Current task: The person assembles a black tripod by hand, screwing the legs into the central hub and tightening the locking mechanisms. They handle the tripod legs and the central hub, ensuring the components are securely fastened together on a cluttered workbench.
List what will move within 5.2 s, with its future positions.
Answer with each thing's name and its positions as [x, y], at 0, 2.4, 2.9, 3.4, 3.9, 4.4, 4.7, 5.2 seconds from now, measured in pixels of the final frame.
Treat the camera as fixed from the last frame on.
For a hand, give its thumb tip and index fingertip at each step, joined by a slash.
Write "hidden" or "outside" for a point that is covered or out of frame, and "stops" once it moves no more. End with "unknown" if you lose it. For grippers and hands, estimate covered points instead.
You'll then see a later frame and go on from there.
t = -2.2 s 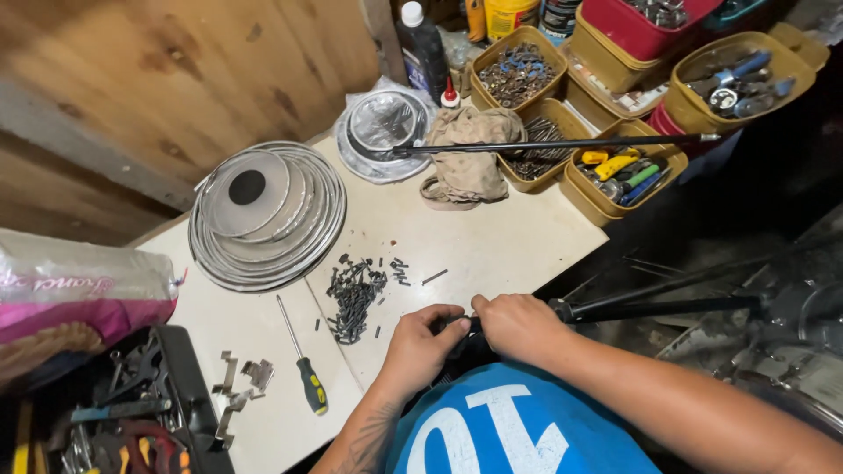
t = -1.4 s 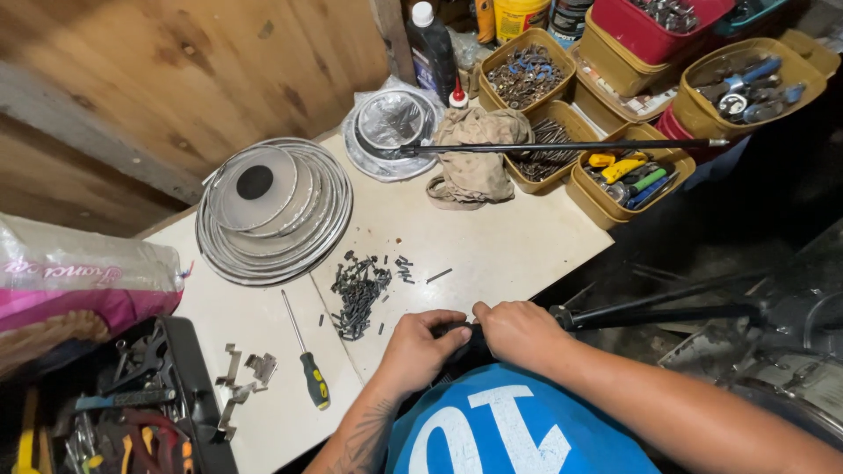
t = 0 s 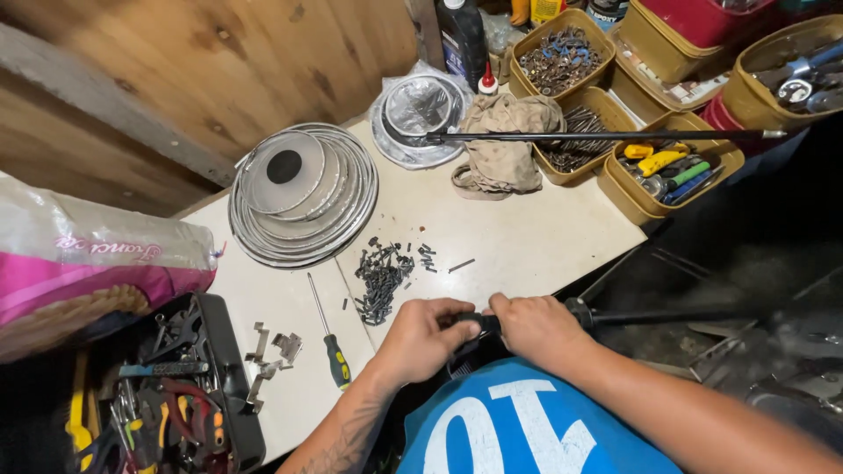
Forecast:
black tripod stand with folding legs: [586, 316] [327, 231] [450, 306] [456, 303] [441, 300] [451, 325] [458, 341] [464, 348]
left hand: [477, 329]/[476, 310] [335, 130]/[193, 39] [478, 284]/[452, 279] [477, 302]/[461, 299] [493, 239]/[481, 248] [499, 265]/[490, 275] [503, 279]/[496, 286] [515, 285]/[504, 294]

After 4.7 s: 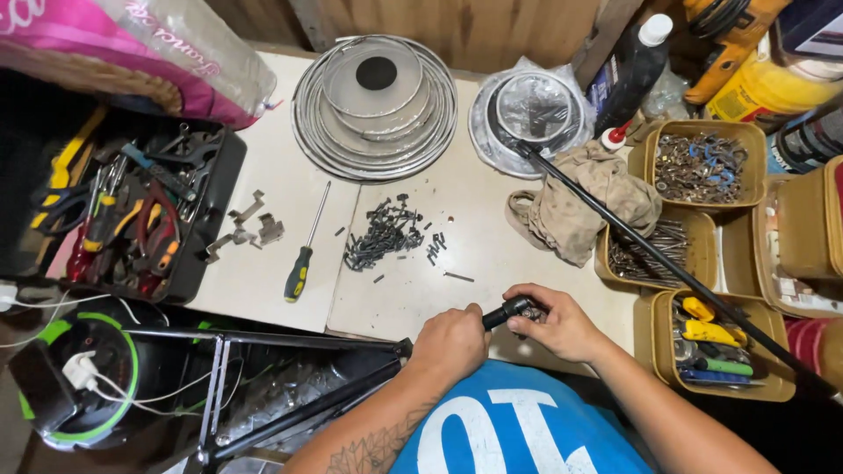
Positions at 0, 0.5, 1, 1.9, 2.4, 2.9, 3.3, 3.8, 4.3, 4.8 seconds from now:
black tripod stand with folding legs: [403, 349] [404, 359] [403, 362] [394, 354] [395, 352] [403, 336] [407, 330] [426, 317] [426, 316] [402, 336]
black pole with end clamp: [665, 261] [665, 261] [665, 261] [665, 261] [665, 261] [663, 270] [680, 287] [666, 281] stops
beige rag: [582, 200] [582, 200] [582, 200] [582, 200] [586, 196] [568, 225] stops
left hand: [481, 332]/[471, 331] [486, 345]/[472, 343] [485, 349]/[473, 347] [476, 348]/[463, 345] [469, 327]/[458, 326] [477, 309]/[464, 310] [476, 299]/[465, 301] [488, 281]/[479, 285] [489, 285]/[482, 287] [491, 295]/[468, 306]
right hand: [508, 323]/[504, 296] [506, 318]/[505, 322] [508, 313]/[511, 325] [538, 260]/[522, 270] [557, 237]/[571, 227] [572, 242]/[578, 240] [578, 223]/[576, 216] [513, 264]/[513, 258] [505, 273]/[498, 260] [559, 248]/[561, 236]

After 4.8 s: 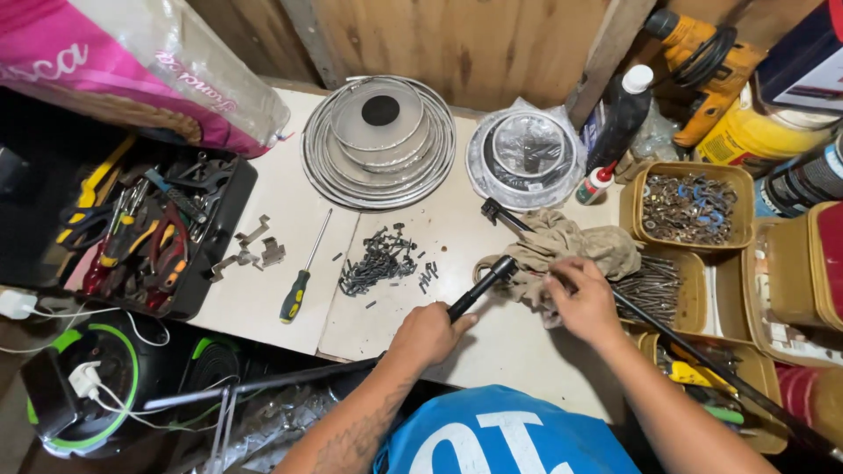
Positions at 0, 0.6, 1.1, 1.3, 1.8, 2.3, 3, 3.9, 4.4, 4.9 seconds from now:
black tripod stand with folding legs: [385, 359] [381, 387] [374, 400] [376, 403] [374, 421] [372, 428] [368, 425] [383, 340] [383, 362] [384, 374]
black pole with end clamp: [645, 316] [645, 316] [645, 316] [645, 316] [645, 316] [645, 316] [645, 316] [607, 316] [585, 404] [580, 426]
left hand: [473, 324]/[452, 333] [472, 336]/[469, 337] [467, 345]/[463, 359] [469, 352]/[466, 367] [472, 370]/[454, 383] [474, 371]/[454, 380] [450, 361]/[432, 376] [386, 349]/[375, 361] [386, 368]/[373, 383] [383, 382]/[377, 393]
right hand: [547, 281]/[551, 269] [513, 298]/[512, 291] [515, 305]/[522, 300] [514, 313]/[517, 306] [508, 333]/[503, 330] [485, 344]/[491, 359] [538, 277]/[538, 271] [513, 246]/[524, 251] [542, 404]/[578, 405] [538, 426]/[565, 440]

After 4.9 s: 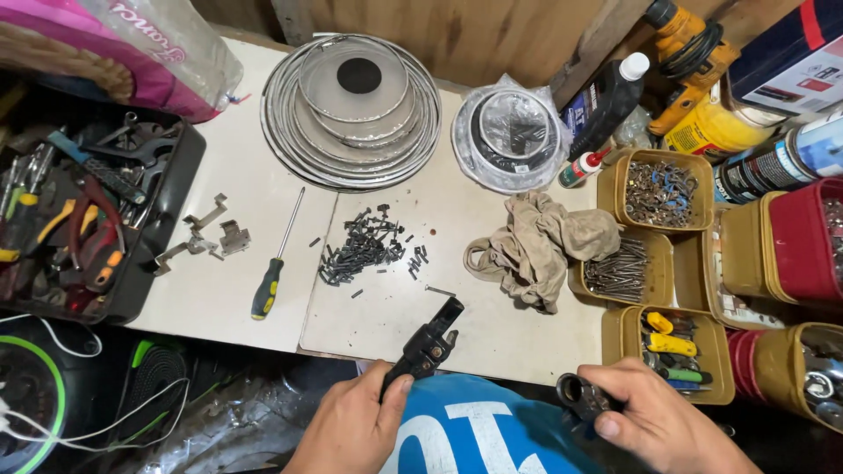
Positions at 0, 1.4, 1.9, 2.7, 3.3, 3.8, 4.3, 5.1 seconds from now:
black tripod stand with folding legs: [402, 371] [391, 379] [284, 421] outside outside outside [240, 470] [241, 464]
black pole with end clamp: [619, 408] [597, 427] [549, 230] [479, 181] [483, 197] [492, 212] [478, 194] [494, 216]
left hand: [405, 381]/[394, 392] [396, 386]/[388, 398] [287, 437]/[284, 431] outside outside [264, 473]/outside [271, 463]/outside [274, 452]/outside
right hand: [602, 417]/[604, 422] [556, 410]/[542, 359] [438, 351]/[405, 323] [384, 294]/[349, 286] [386, 313]/[346, 302] [379, 328]/[348, 312] [385, 310]/[344, 313] [386, 328]/[362, 316]

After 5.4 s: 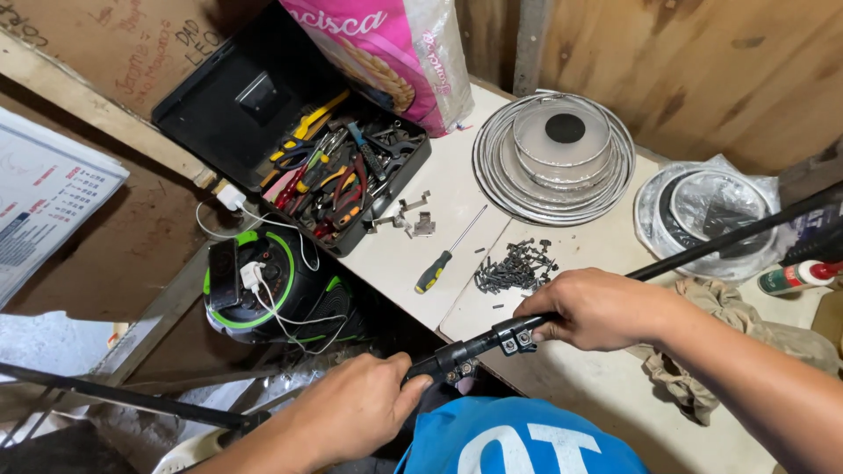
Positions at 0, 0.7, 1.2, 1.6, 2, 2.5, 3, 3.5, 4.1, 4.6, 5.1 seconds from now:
left hand: [426, 381]/[394, 394] [428, 380]/[396, 396] [435, 383]/[403, 392] [436, 381]/[403, 391] [435, 381]/[404, 390] [436, 381]/[404, 389] [435, 382]/[404, 392] [432, 384]/[401, 392] [435, 384]/[405, 393] [435, 380]/[404, 388] [443, 378]/[413, 385]
right hand: [534, 336]/[523, 333] [536, 338]/[515, 314] [543, 342]/[533, 328] [547, 341]/[522, 315] [539, 339]/[524, 318] [543, 337]/[524, 314] [539, 340]/[544, 315] [540, 340]/[541, 312] [539, 345]/[530, 314] [551, 332]/[536, 308] [514, 383]/[522, 308]

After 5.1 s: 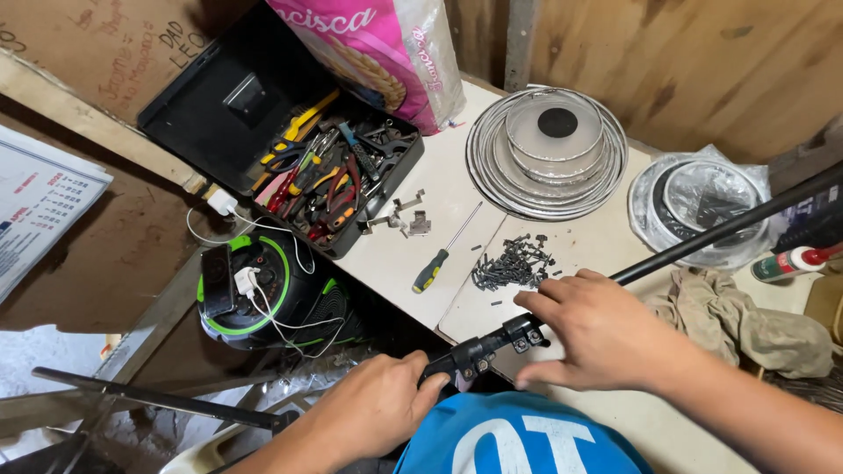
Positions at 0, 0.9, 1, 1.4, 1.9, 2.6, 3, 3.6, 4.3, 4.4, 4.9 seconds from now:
black pole with end clamp: [674, 253] [679, 267] [675, 259] [691, 276] [696, 275] [696, 289] [695, 283] stops
left hand: [444, 380]/[414, 388] [451, 383]/[419, 391] [447, 382]/[417, 392] [449, 391]/[418, 403] [447, 387]/[416, 394] [446, 391]/[414, 399] [445, 395]/[413, 401] stops
right hand: [515, 382]/[520, 306] [513, 366]/[527, 332] [516, 373]/[518, 322] [551, 362]/[538, 330] [552, 357]/[609, 321] [553, 353]/[543, 329] [551, 356]/[556, 326] [553, 358]/[551, 322] [554, 352]/[550, 322] [552, 354]/[551, 324] [553, 354]/[561, 324]

